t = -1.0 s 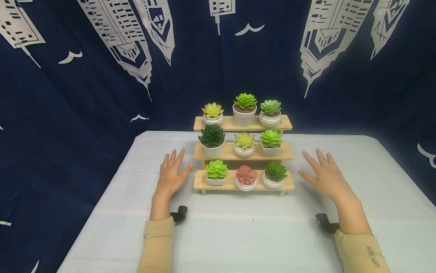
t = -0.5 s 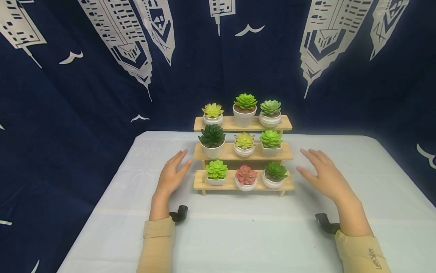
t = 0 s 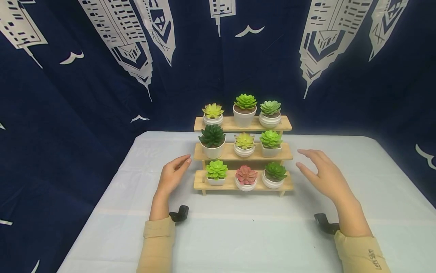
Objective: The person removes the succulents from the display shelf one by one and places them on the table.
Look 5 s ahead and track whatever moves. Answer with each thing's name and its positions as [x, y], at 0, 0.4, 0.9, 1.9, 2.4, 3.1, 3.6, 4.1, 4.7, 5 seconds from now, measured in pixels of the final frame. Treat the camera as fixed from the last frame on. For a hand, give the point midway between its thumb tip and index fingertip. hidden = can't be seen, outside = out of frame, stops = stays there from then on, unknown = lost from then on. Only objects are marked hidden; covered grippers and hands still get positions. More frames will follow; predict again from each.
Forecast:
left hand: [195, 157] [196, 159] [198, 162] [205, 169] [205, 171] stops
right hand: [303, 158] [300, 159] [291, 165] [285, 172] [283, 173] stops

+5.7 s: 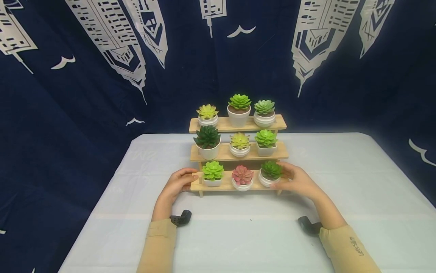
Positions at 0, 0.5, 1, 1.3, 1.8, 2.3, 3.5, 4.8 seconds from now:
dark green succulent in small round white pot: [270, 174] [273, 172] [281, 168] [286, 167] [292, 164] [299, 163] [299, 167] [296, 171]
right hand: [276, 173] [280, 172] [288, 169] [293, 168] [298, 165] [305, 163] [306, 167] [300, 172]

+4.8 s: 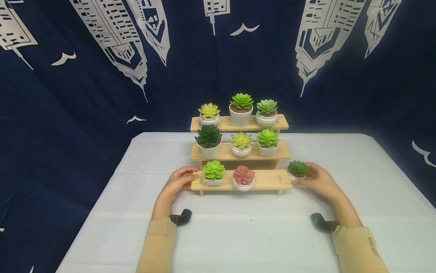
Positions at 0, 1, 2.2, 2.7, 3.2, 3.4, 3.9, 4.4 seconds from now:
right hand: [302, 172] [304, 161] [285, 163] [266, 171] [255, 178] [251, 180] stops

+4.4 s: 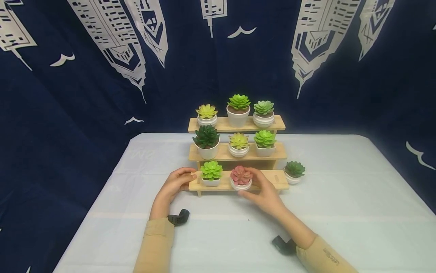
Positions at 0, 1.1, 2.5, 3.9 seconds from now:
pink succulent in round white pot: [240, 178] [252, 171] [302, 153] [320, 158]
right hand: [247, 181] [258, 173] [306, 156] [325, 160]

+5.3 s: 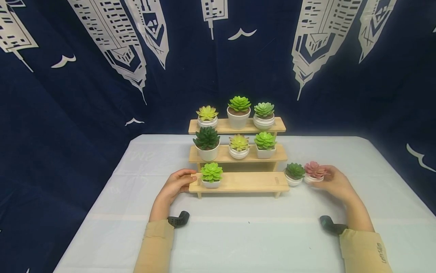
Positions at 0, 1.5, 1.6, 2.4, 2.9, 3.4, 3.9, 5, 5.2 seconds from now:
right hand: [319, 175] [320, 157] [319, 156] [293, 157] [273, 165] [256, 173] [246, 180] [222, 174] [221, 174]

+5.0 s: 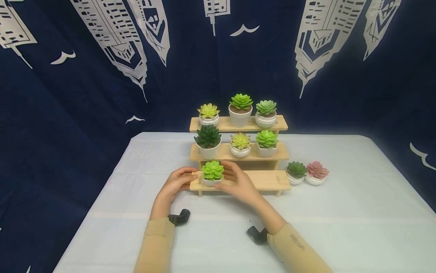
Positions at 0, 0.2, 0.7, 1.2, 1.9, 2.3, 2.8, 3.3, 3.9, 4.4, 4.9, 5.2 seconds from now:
lime green succulent in square white pot: [213, 173] [213, 173] [215, 176] [206, 190] [209, 201] [210, 204] stops
right hand: [223, 173] [222, 172] [224, 177] [215, 191] [218, 203] [218, 205] [217, 207] [221, 203] [249, 174] [273, 158] [281, 150] [279, 149]

